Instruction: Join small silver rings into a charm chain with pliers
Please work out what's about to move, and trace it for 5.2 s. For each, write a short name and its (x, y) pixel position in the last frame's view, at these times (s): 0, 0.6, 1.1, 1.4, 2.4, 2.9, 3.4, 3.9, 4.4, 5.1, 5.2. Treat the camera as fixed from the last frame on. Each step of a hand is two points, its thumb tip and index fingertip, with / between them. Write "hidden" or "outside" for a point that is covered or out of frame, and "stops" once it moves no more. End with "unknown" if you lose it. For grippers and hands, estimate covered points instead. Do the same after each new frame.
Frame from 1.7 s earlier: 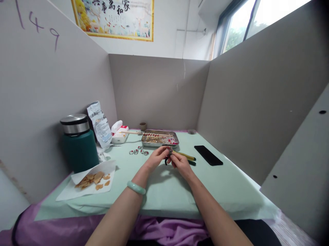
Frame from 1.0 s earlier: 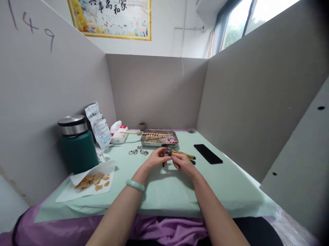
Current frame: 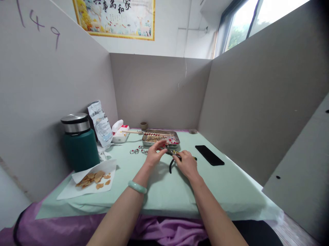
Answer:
silver ring charm chain: (167, 146) (171, 151) (170, 150) (171, 152) (171, 151) (171, 153) (170, 152) (171, 151) (170, 153) (167, 151) (166, 151)
left hand: (169, 150)/(167, 141) (171, 151)/(171, 146) (172, 153)/(169, 146) (162, 143)/(168, 147) (155, 140)/(168, 144) (158, 141)/(169, 145) (156, 141)/(168, 145) (158, 142)/(167, 146) (170, 153)/(169, 153) (166, 150)/(165, 151) (165, 149)/(164, 150)
right hand: (175, 155)/(176, 156) (174, 153)/(173, 158) (170, 156)/(170, 151) (172, 155)/(170, 149) (173, 155)/(170, 148) (172, 155)/(172, 152) (171, 155)/(169, 150) (173, 153)/(171, 150) (173, 153)/(172, 153) (175, 155)/(179, 157) (171, 160)/(178, 159)

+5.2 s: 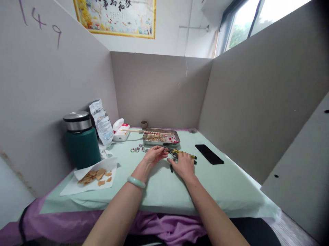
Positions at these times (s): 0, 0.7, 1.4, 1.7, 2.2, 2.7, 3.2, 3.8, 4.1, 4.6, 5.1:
left hand: (165, 148)/(164, 149) (163, 146)/(162, 146) (165, 148)/(162, 144) (166, 148)/(163, 144) (167, 148)/(164, 144) (170, 150)/(171, 146) (173, 154)/(174, 152) (172, 152)/(174, 149) (172, 152)/(174, 155) (172, 152)/(176, 155) (172, 152)/(174, 150)
right hand: (170, 158)/(177, 157) (177, 152)/(170, 150) (170, 159)/(166, 151) (171, 159)/(167, 151) (171, 157)/(167, 151) (172, 156)/(167, 156) (171, 155)/(169, 157) (170, 155)/(168, 157) (170, 154)/(169, 159) stops

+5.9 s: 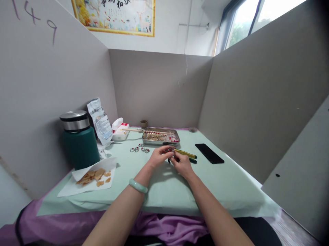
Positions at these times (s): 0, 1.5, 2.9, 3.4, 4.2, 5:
silver ring charm chain: (172, 149) (171, 149) (172, 151) (173, 151) (166, 144) (171, 150)
left hand: (174, 153)/(175, 148) (174, 152)/(174, 149) (175, 157)/(175, 157) (176, 158)/(175, 155) (168, 147)/(167, 141) (172, 153)/(171, 150)

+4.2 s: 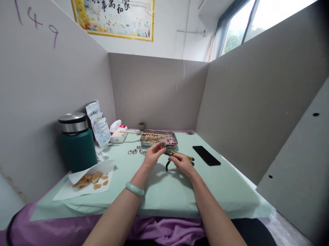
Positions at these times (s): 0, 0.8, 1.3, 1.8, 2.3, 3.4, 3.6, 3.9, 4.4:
silver ring charm chain: (164, 146) (169, 152) (169, 151) (168, 151) (167, 152) (166, 155) (167, 155) (166, 157) (166, 160)
left hand: (165, 149)/(165, 143) (170, 155)/(169, 153) (168, 152)/(167, 149) (167, 151)/(166, 148) (167, 152)/(165, 148) (156, 142)/(170, 145) (156, 142)/(170, 144) stops
right hand: (171, 157)/(171, 163) (171, 154)/(170, 158) (171, 154)/(170, 157) (168, 156)/(168, 151) (168, 156)/(167, 151) (167, 157)/(166, 153) (167, 158)/(167, 153) (168, 157)/(167, 155) (168, 158)/(166, 158)

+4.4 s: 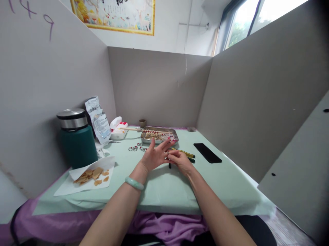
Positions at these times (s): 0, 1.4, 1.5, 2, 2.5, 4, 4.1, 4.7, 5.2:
silver ring charm chain: (167, 156) (167, 156) (166, 156) (167, 158) (166, 158) (170, 151) stops
left hand: (154, 138)/(171, 139) (154, 138)/(172, 138) (154, 138)/(172, 139) (154, 138)/(173, 139) (151, 142)/(173, 140) (148, 144)/(169, 135) (149, 144)/(169, 136) (164, 145)/(169, 142) (170, 150)/(169, 151)
right hand: (168, 155)/(167, 155) (168, 157)/(167, 153) (167, 159)/(166, 153) (167, 157)/(166, 152) (168, 157)/(167, 152) (172, 151)/(170, 150) (171, 152)/(170, 153) (176, 148)/(173, 146) (173, 148)/(172, 151)

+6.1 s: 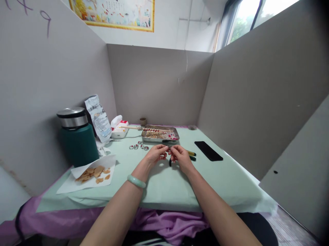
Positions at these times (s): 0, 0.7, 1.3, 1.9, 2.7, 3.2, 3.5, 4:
silver ring charm chain: (170, 148) (170, 149) (170, 150) (170, 150) (170, 151) (169, 149) (164, 141) (162, 146)
small silver ring: (147, 148) (147, 148) (147, 148) (147, 148) (152, 146) (156, 144) (160, 142) (161, 144)
left hand: (169, 147)/(169, 149) (170, 149)/(168, 152) (169, 150)/(169, 151) (169, 150)/(168, 153) (150, 148)/(149, 146) (158, 145)/(157, 143) (158, 144)/(157, 141) (161, 145)/(159, 140)
right hand: (172, 148)/(171, 149) (171, 149)/(171, 151) (171, 151)/(170, 151) (172, 149)/(170, 152) (173, 151)/(171, 150) (172, 146)/(170, 147) (166, 139)/(165, 140) (164, 144)/(165, 144)

